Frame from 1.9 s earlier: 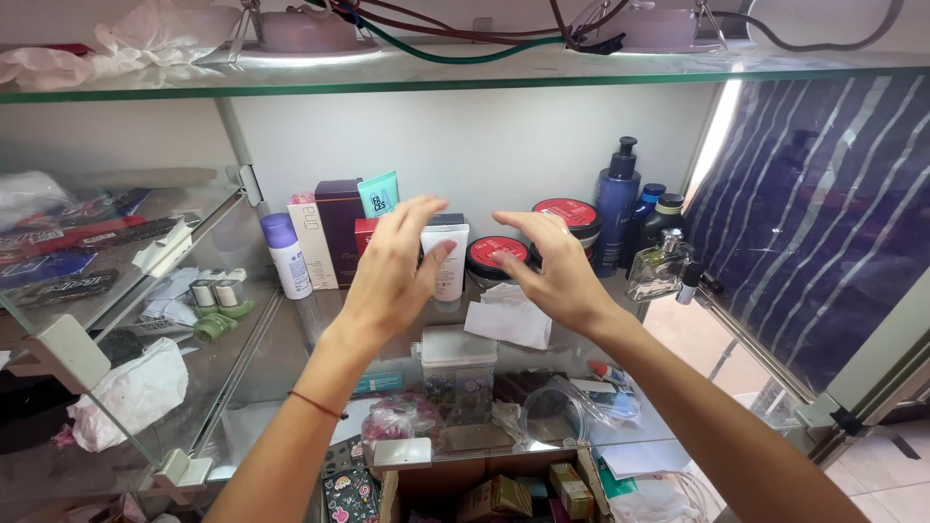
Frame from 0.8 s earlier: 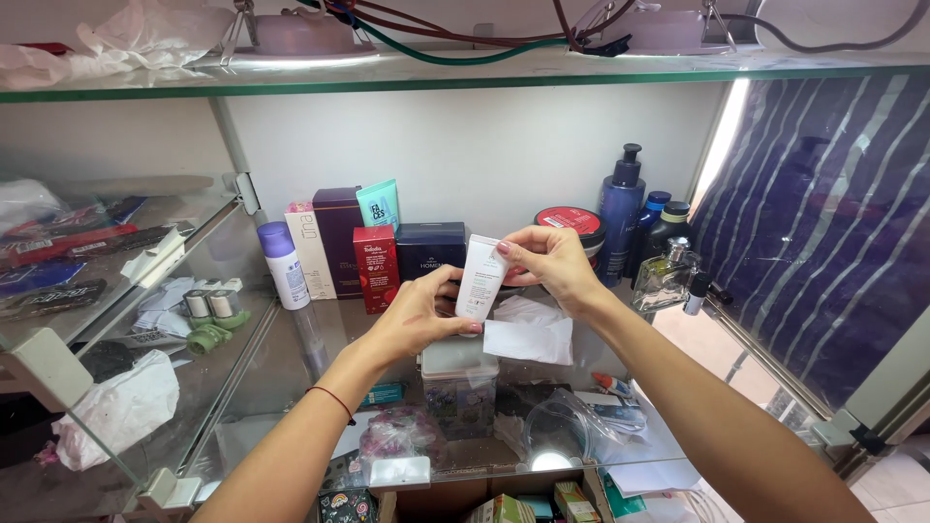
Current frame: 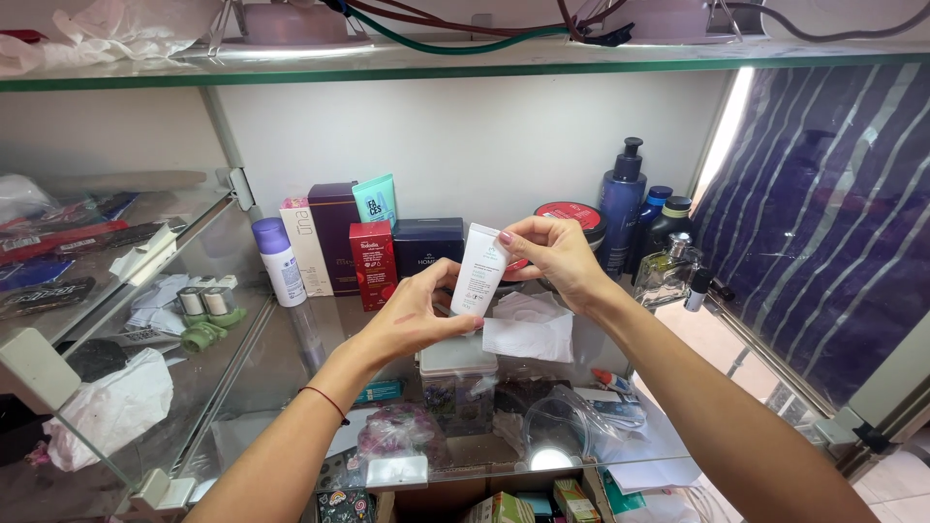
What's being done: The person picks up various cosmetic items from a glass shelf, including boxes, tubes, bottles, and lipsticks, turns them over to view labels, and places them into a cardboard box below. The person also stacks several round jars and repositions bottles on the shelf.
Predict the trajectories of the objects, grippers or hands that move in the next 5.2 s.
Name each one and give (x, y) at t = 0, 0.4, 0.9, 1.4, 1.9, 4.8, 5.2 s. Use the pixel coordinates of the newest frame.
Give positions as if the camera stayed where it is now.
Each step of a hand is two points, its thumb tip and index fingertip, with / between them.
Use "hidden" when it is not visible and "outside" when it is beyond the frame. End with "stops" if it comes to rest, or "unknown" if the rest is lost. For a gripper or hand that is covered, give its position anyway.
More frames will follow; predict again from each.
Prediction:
small red carton: (373, 264) (373, 264) (373, 264) (373, 264) (373, 264) (368, 262) (416, 307)
left hand: (483, 328)/(475, 280) (485, 323)/(476, 270) (450, 258)/(475, 255) (476, 301)/(476, 273) (476, 316)/(476, 278) (411, 253)/(383, 223) (466, 274)/(425, 230)
right hand: (495, 234)/(493, 236) (499, 233)/(500, 229) (509, 226)/(505, 214) (505, 232)/(501, 226) (497, 241)/(490, 227) unknown

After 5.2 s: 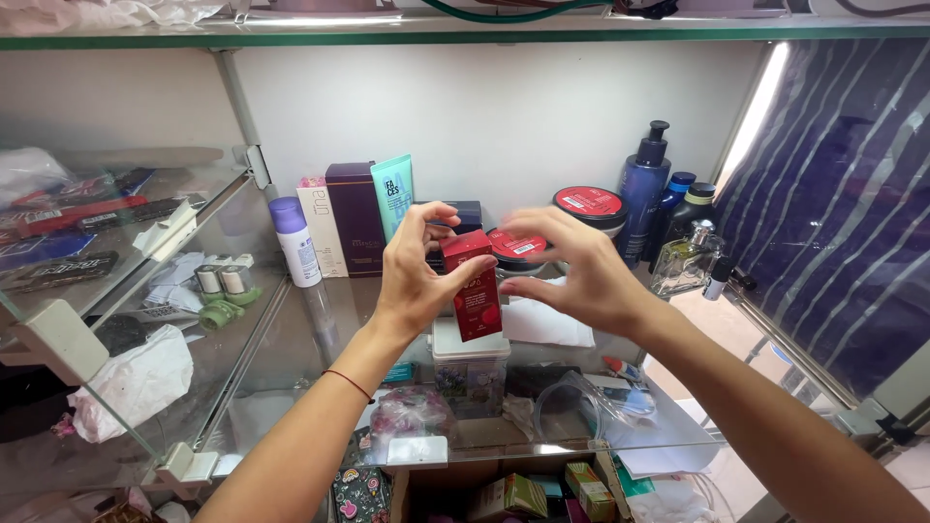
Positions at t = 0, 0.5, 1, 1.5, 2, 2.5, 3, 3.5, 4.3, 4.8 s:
small red carton: (474, 286) (510, 265) (513, 259) (507, 256) (507, 268) (485, 252) (507, 257) (512, 261) (512, 456) (472, 493)
left hand: (490, 259)/(449, 213) (501, 277)/(469, 220) (508, 309)/(493, 251) (509, 311)/(485, 234) (521, 321)/(491, 248) (468, 249)/(502, 253) (501, 276)/(516, 258) (503, 296)/(509, 258) (401, 208)/(398, 195) (385, 213)/(376, 178)
right hand: (503, 292)/(496, 236) (518, 240)/(517, 207) (538, 215)/(530, 201) (534, 216)/(534, 206) (525, 224)/(539, 226) (536, 223)/(522, 199) (532, 219)/(530, 197) (530, 220)/(529, 204) (547, 496)/(526, 428) unknown

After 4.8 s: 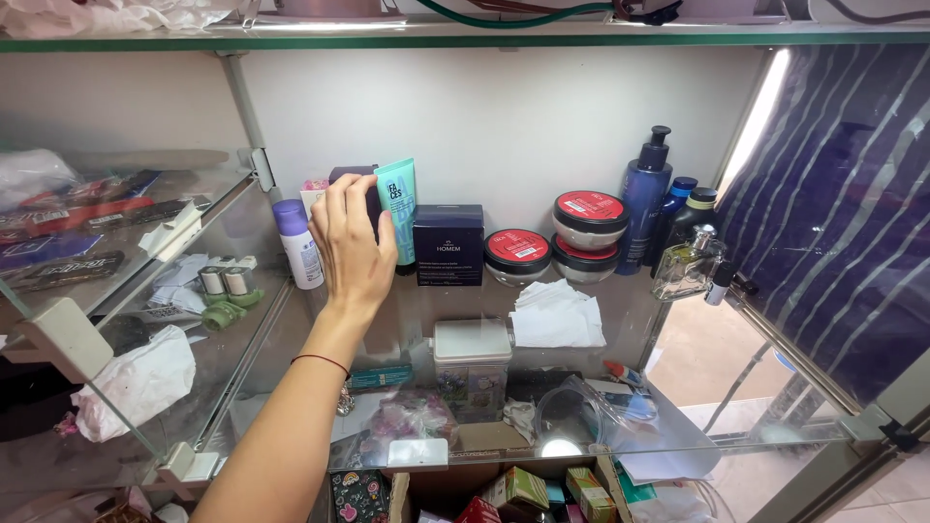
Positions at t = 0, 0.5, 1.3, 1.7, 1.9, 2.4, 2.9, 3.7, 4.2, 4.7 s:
tall dark purple carton: (350, 177) (350, 177) (361, 210) (361, 226) (365, 229) (430, 300) (471, 274) (498, 262) (498, 263) (491, 242)
left hand: (383, 217)/(374, 182) (394, 226)/(392, 186) (382, 221)/(362, 176) (378, 242)/(338, 186) (387, 230)/(342, 193) (420, 224)/(402, 231) (459, 254)/(450, 242) (467, 297)/(460, 269) (472, 302)/(463, 272) (473, 301)/(459, 242)

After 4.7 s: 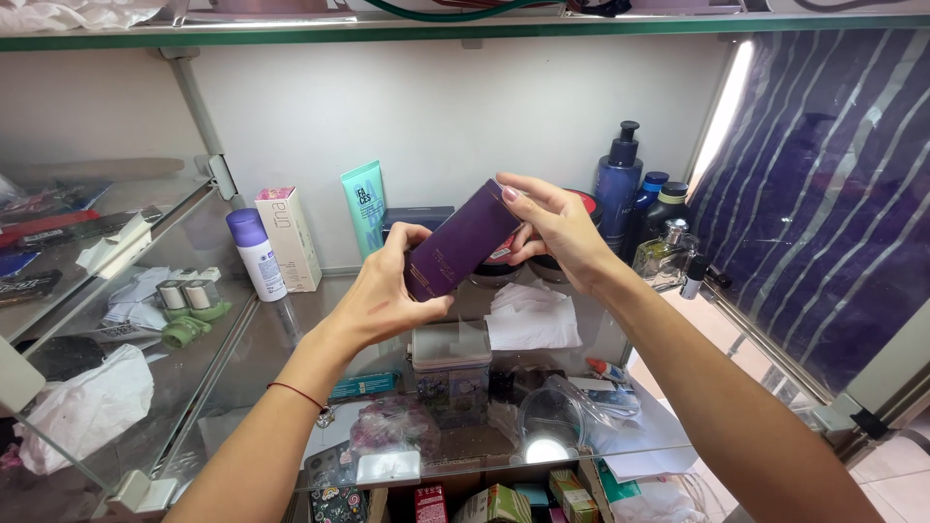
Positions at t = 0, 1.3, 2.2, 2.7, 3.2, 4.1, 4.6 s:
tall dark purple carton: (462, 243) (470, 257) (467, 409) outside outside hidden hidden
slim white and pink carton: (289, 240) (289, 240) (289, 240) (280, 212) (282, 216) (437, 258) (455, 265)
left hand: (448, 304)/(431, 244) (454, 296)/(465, 275) (345, 200)/(335, 236) (296, 226)/(254, 189) (306, 230)/(274, 203) (449, 274)/(436, 209) (449, 312)/(442, 252)
right hand: (504, 190)/(496, 180) (495, 202)/(491, 185) outside unknown

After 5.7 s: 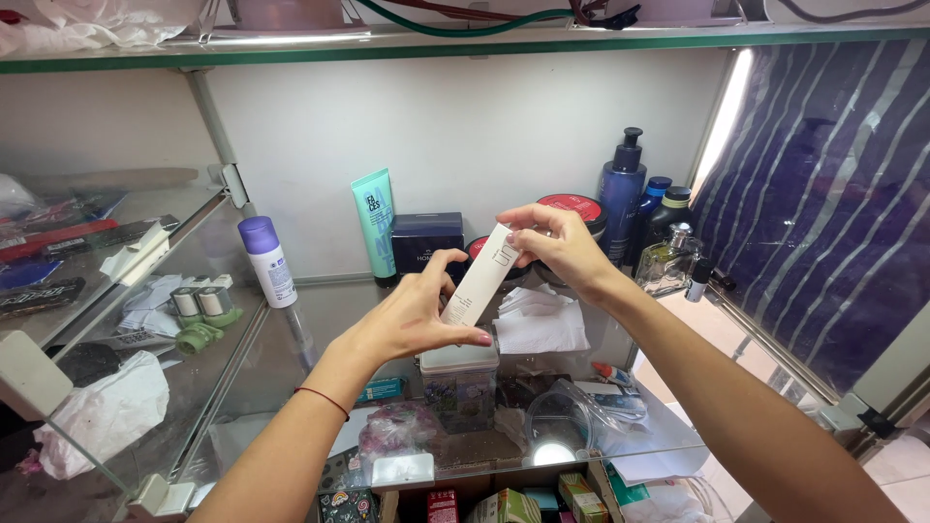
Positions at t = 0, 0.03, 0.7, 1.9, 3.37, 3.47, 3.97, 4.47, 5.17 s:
slim white and pink carton: (481, 279) (483, 280) (478, 257) (486, 275) hidden hidden hidden hidden hidden
white bottle with purple cap: (267, 263) (267, 263) (267, 263) (267, 263) hidden (283, 233) (284, 229) (443, 258) (483, 252)
left hand: (488, 342)/(465, 261) (489, 345)/(465, 263) (457, 259)/(466, 255) (481, 310)/(484, 274) (290, 250)/(269, 212) (293, 253)/(269, 214) (304, 233)/(267, 217) (455, 278)/(441, 216) (464, 306)/(458, 259)
right hand: (509, 242)/(500, 220) (510, 243)/(499, 220) (511, 231)/(500, 196) (505, 225)/(500, 206) unknown

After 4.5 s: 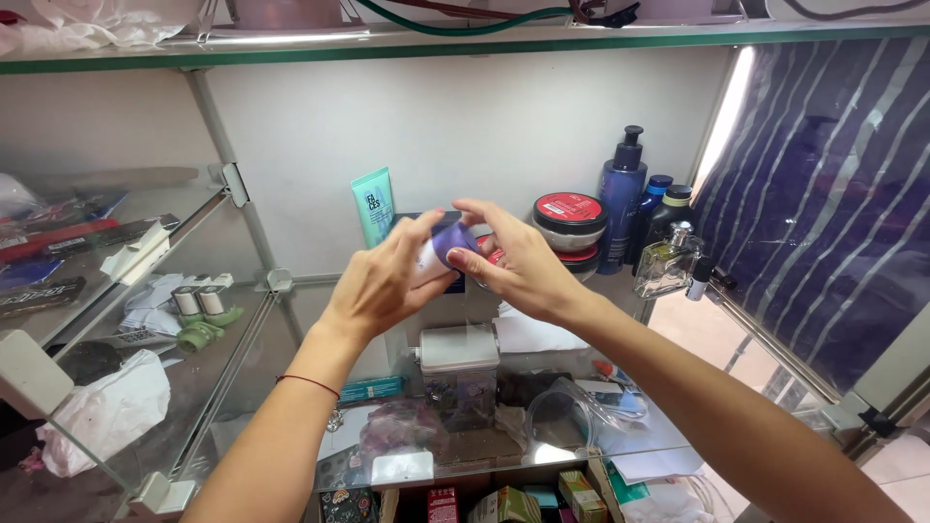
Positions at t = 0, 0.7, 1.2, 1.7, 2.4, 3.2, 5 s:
white bottle with purple cap: (442, 253) (481, 246) (478, 263) (479, 262) (466, 254) (476, 263) hidden
left hand: (454, 273)/(439, 211) (463, 300)/(457, 254) (471, 325)/(461, 279) (477, 331)/(465, 250) (466, 293)/(455, 256) (471, 297)/(468, 269) (369, 240)/(349, 210)
right hand: (453, 255)/(458, 208) (505, 225)/(498, 188) (497, 240)/(481, 197) (493, 241)/(485, 200) (496, 234)/(491, 200) (500, 226)/(499, 210) outside

